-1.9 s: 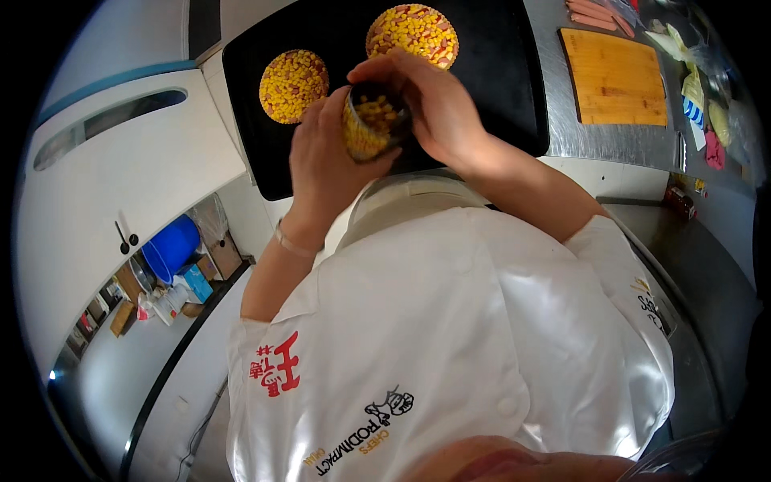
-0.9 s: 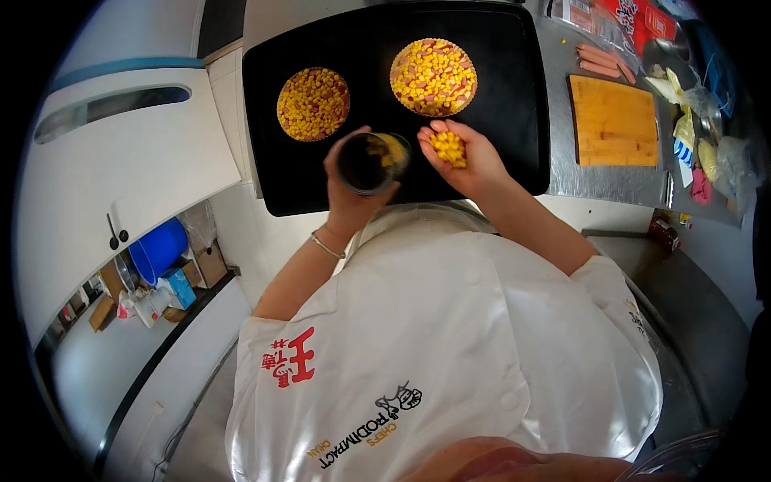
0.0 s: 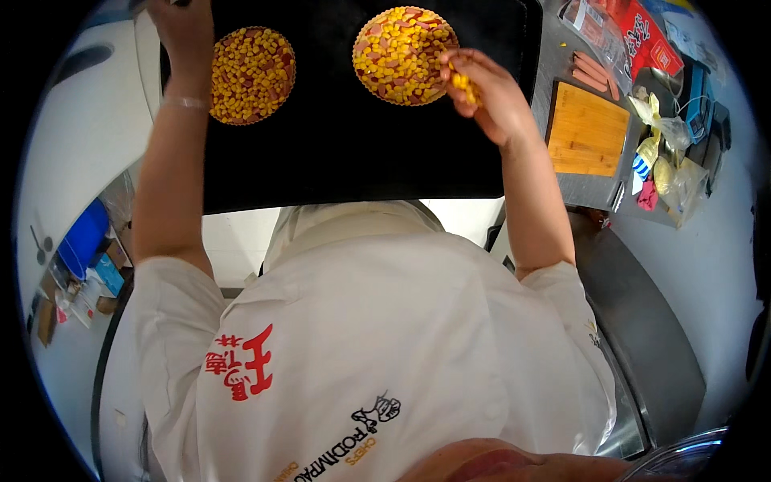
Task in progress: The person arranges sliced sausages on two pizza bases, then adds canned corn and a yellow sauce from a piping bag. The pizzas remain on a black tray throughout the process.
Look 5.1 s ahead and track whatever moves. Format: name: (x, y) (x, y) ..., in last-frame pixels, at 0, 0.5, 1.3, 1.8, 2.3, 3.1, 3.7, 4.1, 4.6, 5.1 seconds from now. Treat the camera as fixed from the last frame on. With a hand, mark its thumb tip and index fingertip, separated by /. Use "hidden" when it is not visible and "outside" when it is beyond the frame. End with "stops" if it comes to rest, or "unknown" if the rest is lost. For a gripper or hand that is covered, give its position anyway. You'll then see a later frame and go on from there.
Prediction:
left hand: outside (294, 90)/(265, 60) outside (381, 73)/(388, 64) (350, 95)/(362, 84) (349, 91)/(358, 74) (384, 133)/(406, 119) (417, 154)/(427, 146) (396, 19)/(406, 11) (399, 62)/(405, 38)
right hand: (458, 58)/(441, 58) (400, 22)/(392, 13) (443, 50)/(440, 43) (447, 71)/(445, 56) (444, 64)/(438, 49) (451, 48)/(443, 31) (463, 12)/(452, 4) (445, 30)/(428, 13) (420, 76)/(412, 53) (426, 71)/(422, 43)

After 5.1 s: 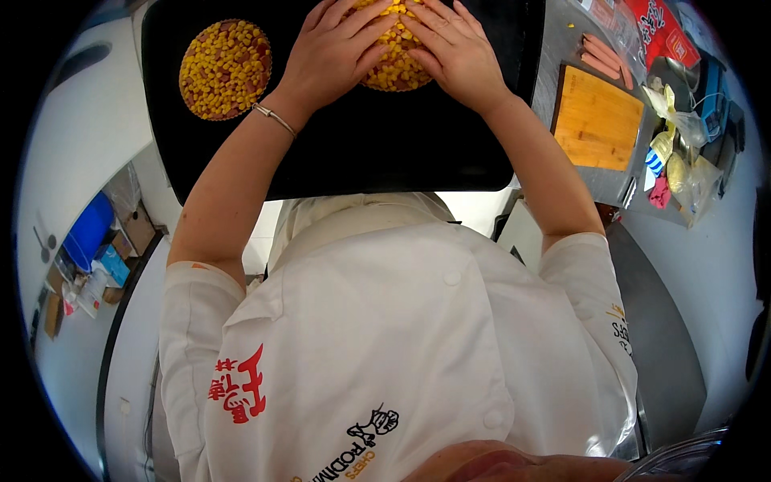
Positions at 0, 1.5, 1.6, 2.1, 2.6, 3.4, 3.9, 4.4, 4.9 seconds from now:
left hand: (378, 45)/(384, 19) (382, 20)/(391, 8) (372, 39)/(391, 31) (414, 43)/(423, 11) (365, 63)/(381, 31) (348, 78)/(358, 39) (333, 74)/(337, 36) (360, 101)/(375, 61) (383, 122)/(397, 81)
right hand: (410, 53)/(404, 23) (448, 26)/(444, 13) (447, 33)/(439, 18) (440, 48)/(439, 29) (425, 49)/(427, 17) (374, 44)/(363, 11) (373, 59)/(355, 29) (399, 101)/(385, 72) (425, 111)/(415, 82)

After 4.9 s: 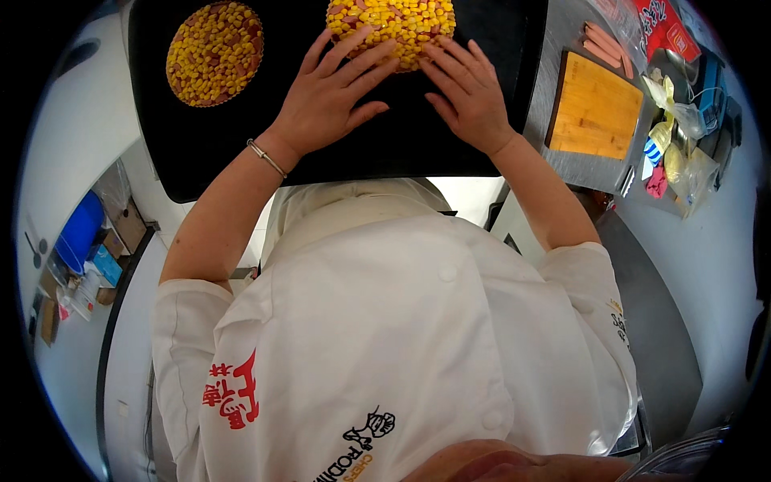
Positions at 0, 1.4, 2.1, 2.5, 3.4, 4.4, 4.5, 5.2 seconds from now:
left hand: (381, 106)/(396, 62) (401, 80)/(418, 35) (397, 78)/(410, 36) (353, 81)/(360, 41) unknown
right hand: (425, 95)/(416, 64) (432, 62)/(431, 28) (444, 43)/(446, 16) (423, 46)/(425, 6) (369, 73)/(365, 28) (422, 67)/(426, 30) (415, 80)/(415, 43) (415, 87)/(418, 49)

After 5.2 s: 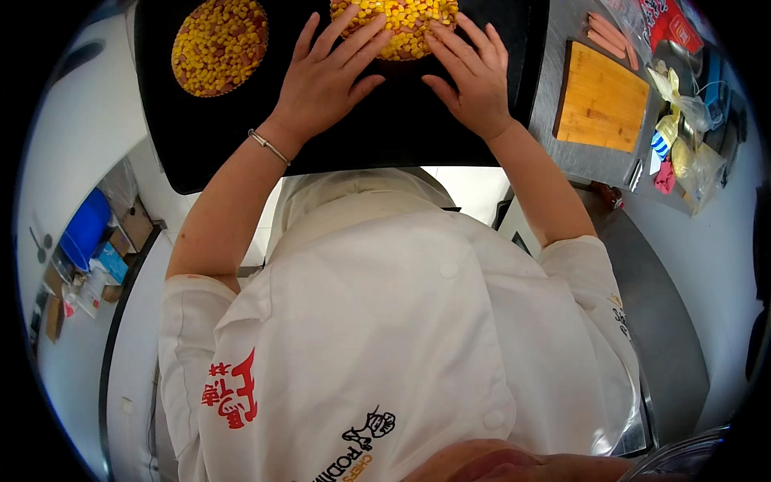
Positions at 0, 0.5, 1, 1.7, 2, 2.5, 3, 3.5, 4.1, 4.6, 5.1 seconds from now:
large piping bag of yellow sauce: hidden hidden hidden hidden hidden hidden hidden (704, 154) (704, 154) (695, 148) (689, 131)
pink cloth: (665, 176) (665, 176) (665, 176) (665, 176) (665, 176) (665, 176) (665, 176) (665, 176) (656, 158) (659, 172) (659, 172)
left hand: (374, 78)/(392, 36) (397, 101)/(422, 62) (389, 89)/(406, 42) (385, 31)/outside (378, 19)/outside outside (388, 103)/(411, 72) (506, 128)/(532, 103) (603, 144)/(624, 131) (636, 167)/(654, 155) (626, 189)/(641, 174)
right hand: (422, 76)/(424, 38) (422, 92)/(427, 57) (415, 62)/(424, 23) (412, 24)/outside (402, 19)/outside (477, 97)/(477, 93) (512, 207)/(525, 192) (650, 160)/(656, 162) (652, 159)/(651, 153) (711, 164)/(709, 160) (696, 136)/(694, 134)

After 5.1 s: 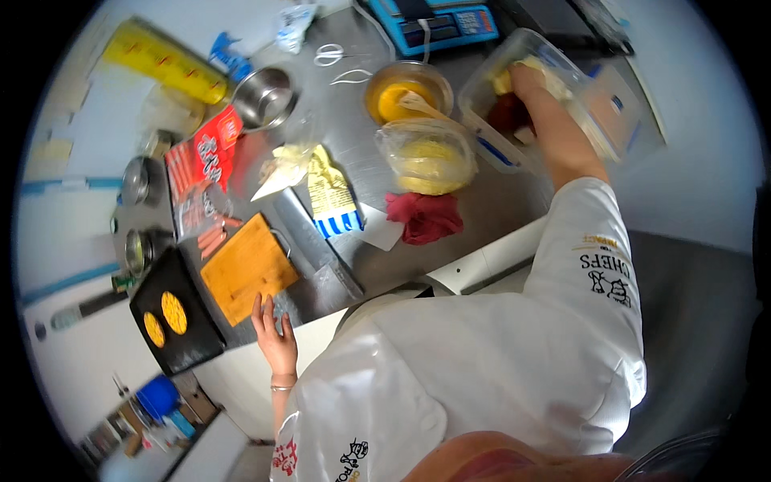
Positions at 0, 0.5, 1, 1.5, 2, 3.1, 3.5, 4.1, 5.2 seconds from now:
large piping bag of yellow sauce: (530, 77) (557, 56) (217, 234) (214, 418) (169, 412) (160, 313) (162, 307) (164, 322) (169, 337)
left hand: (282, 315)/(269, 297) (294, 317)/(281, 297) (207, 377)/(211, 342) (180, 434)/(183, 430) (142, 432)/(151, 434) (145, 364)/(143, 359) (144, 355)/(141, 351) (143, 362)/(141, 356) (145, 373)/(145, 367)
right hand: (513, 76)/(518, 75) (560, 56)/(562, 44) (226, 350)/(218, 354) (213, 419)/(209, 428) (191, 422)/(171, 401) (130, 311)/(142, 318) (133, 304)/(146, 311) (132, 325)/(145, 324) (137, 335)/(150, 340)

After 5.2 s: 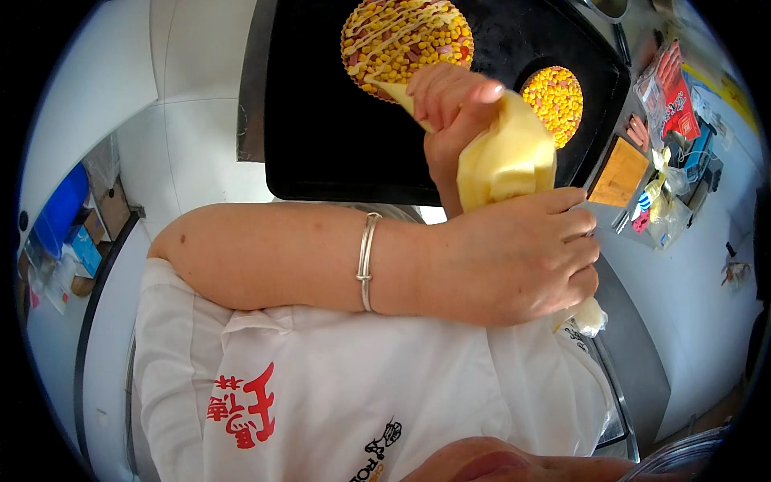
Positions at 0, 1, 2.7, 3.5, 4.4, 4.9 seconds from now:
large piping bag of yellow sauce: (506, 154) (563, 173) (617, 161) (620, 180) (626, 198) (595, 211)
left hand: (552, 299)/(562, 279) (562, 317)/(574, 298) (605, 257)/(607, 248) (609, 273)/(612, 264) (611, 286)/(615, 277) (609, 299)/(613, 291)
right hand: (509, 103)/(448, 123) (583, 116)/(527, 129) (628, 114)/(606, 106) (643, 144)/(602, 133) (644, 162)/(608, 159) (632, 174)/(596, 171)

